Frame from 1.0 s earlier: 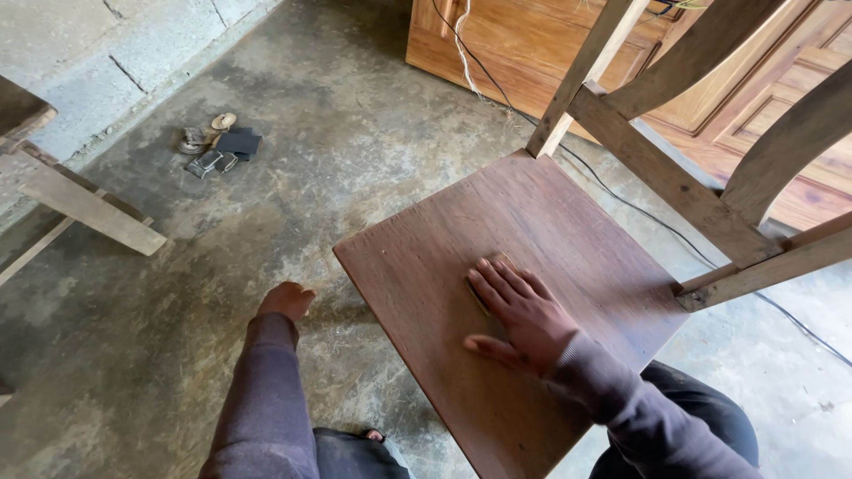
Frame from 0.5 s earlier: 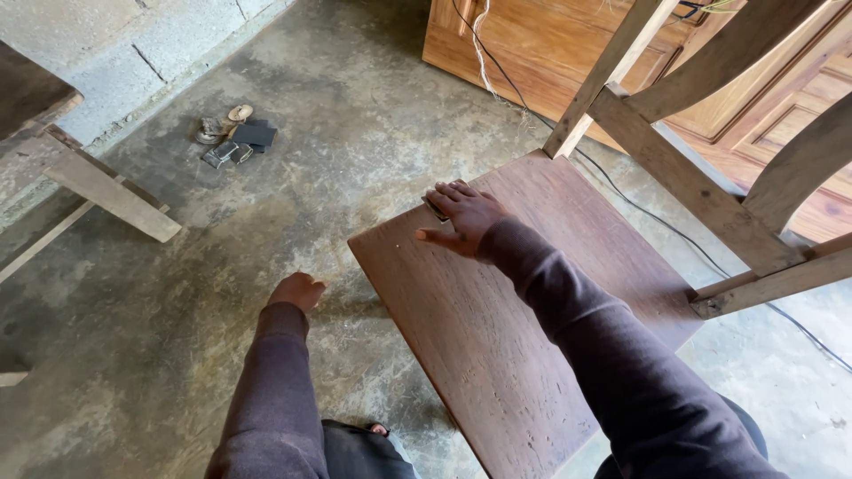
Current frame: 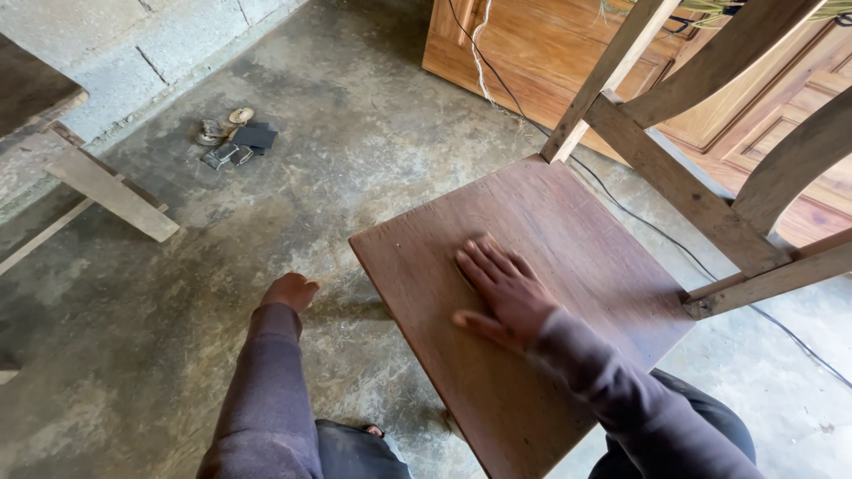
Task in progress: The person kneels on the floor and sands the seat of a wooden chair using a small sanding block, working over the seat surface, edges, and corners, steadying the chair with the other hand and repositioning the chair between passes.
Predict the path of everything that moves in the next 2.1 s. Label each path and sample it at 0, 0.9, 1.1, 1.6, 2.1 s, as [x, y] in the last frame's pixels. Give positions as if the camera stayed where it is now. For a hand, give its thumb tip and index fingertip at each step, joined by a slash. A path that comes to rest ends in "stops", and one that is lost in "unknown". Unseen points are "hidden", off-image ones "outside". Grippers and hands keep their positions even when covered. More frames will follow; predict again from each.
small sanding block: [479, 259] [428, 212] [424, 211] [482, 300] [418, 224]
right hand: [456, 318]/[462, 249] [406, 252]/[414, 198] [397, 252]/[408, 197] [458, 355]/[463, 282] [395, 265]/[405, 209]

